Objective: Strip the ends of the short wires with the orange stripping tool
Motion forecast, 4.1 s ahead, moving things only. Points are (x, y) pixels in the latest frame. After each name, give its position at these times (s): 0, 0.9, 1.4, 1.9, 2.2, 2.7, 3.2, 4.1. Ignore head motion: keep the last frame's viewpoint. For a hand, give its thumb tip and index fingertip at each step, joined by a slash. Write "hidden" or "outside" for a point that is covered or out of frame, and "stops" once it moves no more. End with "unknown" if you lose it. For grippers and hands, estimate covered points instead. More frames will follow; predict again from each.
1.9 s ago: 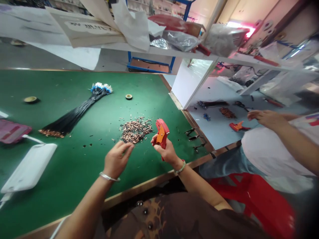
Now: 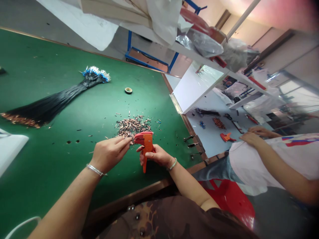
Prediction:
orange and red wire stripper: (147, 145) (146, 142) (140, 138) (140, 140) (141, 141) (141, 141) (141, 139) (131, 165)
single thin black wire: (132, 139) (128, 136) (119, 134) (121, 134) (124, 135) (124, 136) (124, 135) (120, 134)
left hand: (129, 142)/(132, 140) (127, 139)/(129, 133) (119, 136)/(120, 136) (119, 137)/(122, 135) (122, 139)/(127, 137) (122, 139)/(127, 138) (123, 139)/(126, 135) (119, 138)/(125, 134)
right hand: (146, 155)/(138, 151) (140, 148)/(142, 151) (137, 147)/(135, 147) (143, 152)/(131, 150) (144, 152)/(132, 153) (139, 150)/(133, 155) (136, 148)/(136, 152) (132, 168)/(133, 157)

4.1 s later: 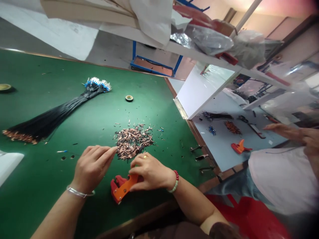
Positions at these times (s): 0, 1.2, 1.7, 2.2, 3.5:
orange and red wire stripper: (127, 185) (132, 182) (128, 186) (151, 143) (147, 145)
single thin black wire: (115, 148) (124, 151) (114, 147) (111, 145) (139, 147)
left hand: (114, 153)/(120, 149) (121, 156)/(122, 153) (114, 151)/(115, 148) (110, 148)/(110, 144) (140, 149)/(139, 151)
right hand: (128, 189)/(131, 174) (154, 138)/(153, 147) (137, 192)/(137, 172) (152, 150)/(143, 145) (140, 157)/(141, 151)

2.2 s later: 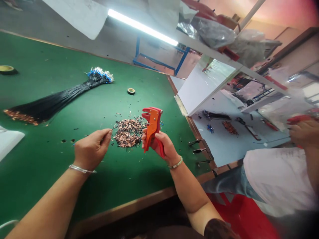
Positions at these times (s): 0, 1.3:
single thin black wire: (112, 131) (140, 133)
left hand: (110, 133)/(111, 130) (141, 135)/(139, 138)
right hand: (152, 136)/(143, 132) (140, 143)/(141, 139)

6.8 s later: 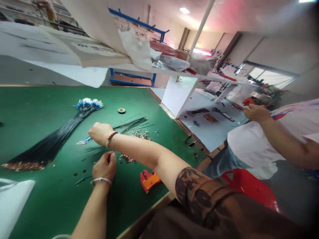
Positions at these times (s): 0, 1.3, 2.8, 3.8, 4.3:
orange and red wire stripper: (152, 180) (150, 160) (143, 155) (144, 150) (147, 146)
single thin black wire: (111, 155) (124, 155) (127, 156) (127, 148) (127, 144)
left hand: (113, 153)/(113, 154) (123, 157)/(123, 154) (125, 158)/(127, 156) unknown
right hand: (94, 135)/(96, 138) (155, 170)/(155, 155) (149, 163)/(141, 167) (148, 161)/(142, 163) (152, 155)/(139, 155)

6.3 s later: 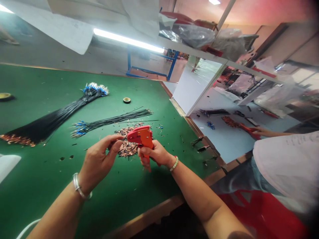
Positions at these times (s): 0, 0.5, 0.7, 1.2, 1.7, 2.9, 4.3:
right hand: (140, 150)/(140, 156) (141, 154)/(138, 157) (143, 153)/(134, 155) (149, 142)/(137, 140) (143, 155)/(132, 154) (139, 154)/(133, 153) (135, 155)/(140, 156)

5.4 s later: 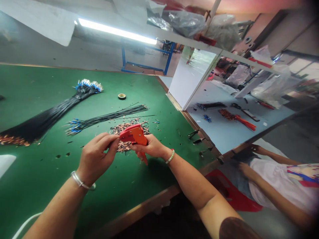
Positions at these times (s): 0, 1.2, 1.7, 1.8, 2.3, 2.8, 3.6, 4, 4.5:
right hand: (130, 149)/(136, 152) (130, 149)/(136, 151) (130, 149)/(135, 149) (130, 149)/(135, 148) (136, 146)/(133, 142) (134, 153)/(130, 149) (132, 152)/(134, 154) (130, 151)/(133, 151) (131, 149)/(136, 152)

